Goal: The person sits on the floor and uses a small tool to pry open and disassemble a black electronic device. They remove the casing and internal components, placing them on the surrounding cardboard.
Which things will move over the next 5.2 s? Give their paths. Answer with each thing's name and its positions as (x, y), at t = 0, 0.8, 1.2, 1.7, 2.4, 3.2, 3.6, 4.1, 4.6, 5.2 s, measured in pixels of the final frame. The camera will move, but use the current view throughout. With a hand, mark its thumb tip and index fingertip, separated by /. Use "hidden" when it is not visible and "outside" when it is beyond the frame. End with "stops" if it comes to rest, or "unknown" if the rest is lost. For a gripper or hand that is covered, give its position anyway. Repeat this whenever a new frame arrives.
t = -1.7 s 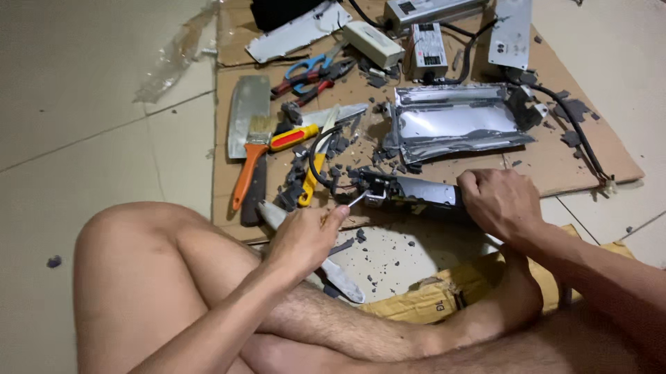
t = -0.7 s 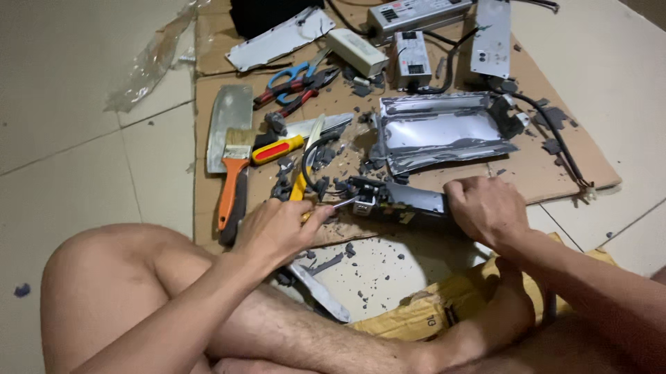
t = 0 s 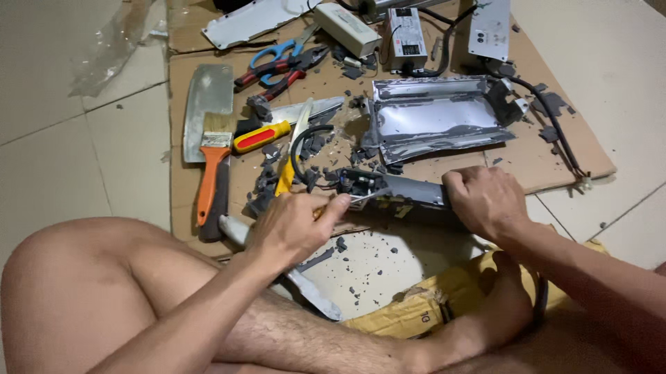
amber-handled screwdriver: (343, 204) (313, 194) (335, 184) (319, 192) (319, 198) (319, 205) (319, 210) (319, 217) (325, 200) (317, 213)
left hand: (339, 198)/(318, 237) (317, 190)/(272, 233) (340, 190)/(309, 206) (325, 187)/(296, 225) (330, 190)/(299, 203) (324, 197)/(289, 232) (338, 185)/(313, 176) (322, 208)/(288, 243) (332, 189)/(307, 226) (326, 205)/(278, 243)
right hand: (452, 178)/(459, 204) (452, 173)/(463, 206) (449, 173)/(464, 204) (447, 165)/(468, 195) (445, 170)/(462, 203) (449, 178)/(453, 206) (444, 183)/(446, 201) (448, 183)/(449, 201) stops

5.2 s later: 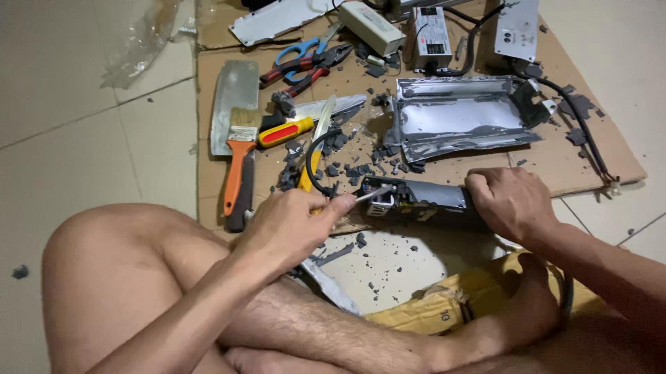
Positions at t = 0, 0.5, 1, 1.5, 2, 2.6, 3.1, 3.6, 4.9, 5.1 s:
amber-handled screwdriver: (346, 204) (345, 206) (345, 208) (362, 199) (353, 200) (341, 201) hidden hidden hidden hidden
left hand: (354, 197)/(307, 231) (347, 191)/(326, 223) (348, 204)/(321, 237) (363, 195)/(325, 219) (370, 186)/(332, 173) (339, 203)/(304, 236) (349, 214)/(339, 221) (368, 215)/(357, 217) (386, 223)/(375, 213) (379, 224)/(376, 203)
right hand: (474, 176)/(486, 205) (477, 177)/(480, 203) (477, 178)/(482, 203) (476, 177)/(484, 204) (474, 182)/(469, 200) (476, 181)/(477, 203) (474, 173)/(488, 204) (472, 172)/(482, 204) (492, 198)/(490, 202) (484, 184)/(475, 202)

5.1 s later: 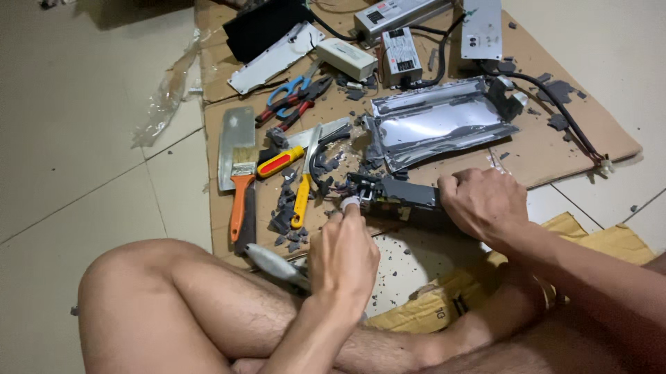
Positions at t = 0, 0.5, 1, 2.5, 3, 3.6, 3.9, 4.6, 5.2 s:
black potted power supply module: (413, 199) (417, 201) (433, 196) (413, 205) (405, 211) (403, 188) (404, 170) (322, 144) (346, 160)
amber-handled screwdriver: hidden hidden hidden (292, 246) (264, 244) (258, 206) (241, 194) (184, 171) (160, 26)
left hand: (354, 233)/(353, 215) (319, 209)/(326, 210) (345, 183)/(358, 189) (288, 244)/(299, 251) (262, 244)/(273, 252) (251, 208)/(265, 209) (236, 184)/(241, 208) (162, 171)/(191, 162) outside/(181, 25)
right hand: (456, 183)/(456, 201) (448, 169)/(465, 197) (458, 160)/(475, 193) (408, 197)/(420, 157) (420, 248)/(414, 199) (413, 232)/(420, 178) (402, 209)/(424, 155) (322, 192)/(338, 131) (347, 195)/(361, 140)

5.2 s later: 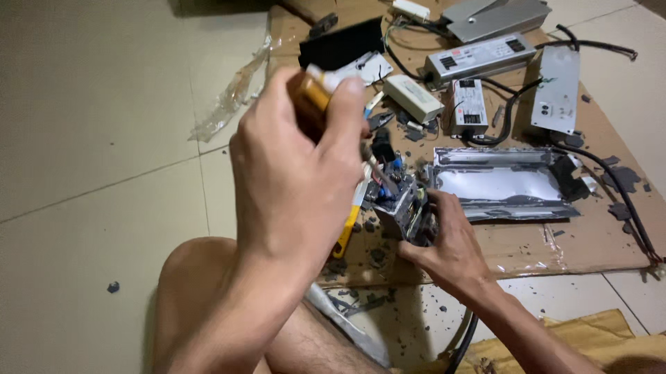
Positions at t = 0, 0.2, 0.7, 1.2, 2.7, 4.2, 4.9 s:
black potted power supply module: (408, 210) (409, 209) (407, 209) (432, 201) (433, 252) (430, 262) (426, 259)
amber-handled screwdriver: (331, 116) (346, 109) (344, 127) (389, 209) (336, 262) hidden hidden
left hand: (351, 87)/(346, 115) (371, 87)/(351, 107) (370, 109)/(357, 131) (417, 204)/(397, 192) (345, 260)/(337, 261) (398, 263)/(398, 267) (381, 275)/(385, 258)
right hand: (404, 245)/(426, 193) (408, 245)/(427, 193) (403, 244)/(426, 192) (403, 232)/(437, 192) (437, 287)/(440, 228) (410, 291)/(435, 251) (410, 284)/(436, 235)

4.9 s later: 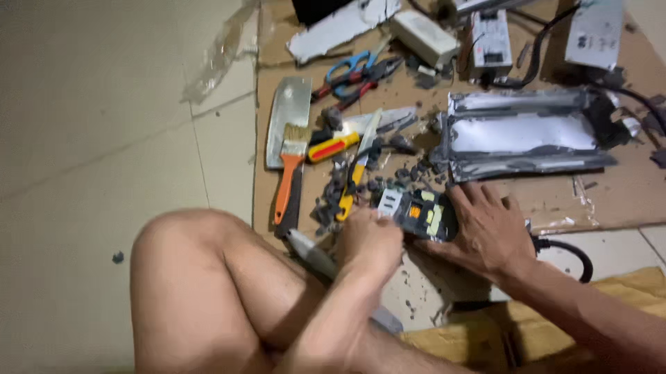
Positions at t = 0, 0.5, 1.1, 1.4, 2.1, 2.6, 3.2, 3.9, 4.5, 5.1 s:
black potted power supply module: (437, 218) (436, 218) (440, 217) (440, 219) (457, 218) (438, 217) stops
left hand: (387, 236)/(391, 217) (383, 222)/(392, 231) (385, 226)/(396, 234) (383, 202)/(390, 195) (440, 198)/(418, 204) (392, 226)/(398, 230) (398, 195)/(401, 205) (392, 255)/(391, 229) (407, 224)/(404, 228) (393, 236)/(397, 224)
right hand: (420, 246)/(449, 193) (422, 249)/(449, 200) (422, 247)/(450, 198) (418, 248)/(450, 196) (429, 253)/(449, 208) (416, 247)/(451, 197) (420, 252)/(443, 205) stops

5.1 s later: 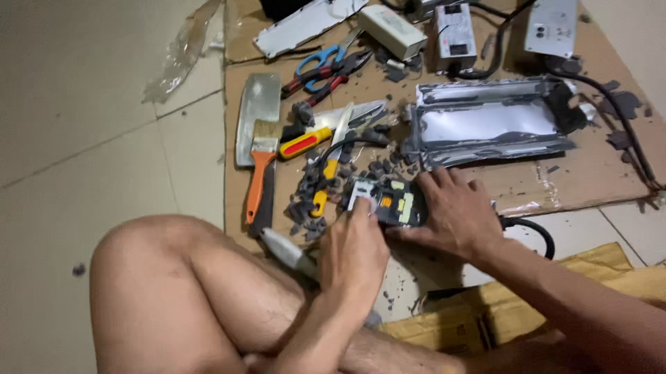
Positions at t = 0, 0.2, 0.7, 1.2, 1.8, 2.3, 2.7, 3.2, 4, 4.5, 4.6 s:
left hand: (369, 226)/(373, 214) (352, 215)/(355, 206) (374, 172)/(370, 182) (375, 203)/(377, 218) (361, 216)/(366, 189) (388, 194)/(387, 206) (367, 226)/(370, 213) (367, 222)/(370, 219) (369, 222)/(367, 206) (368, 222)/(370, 210) (364, 216)/(363, 208)

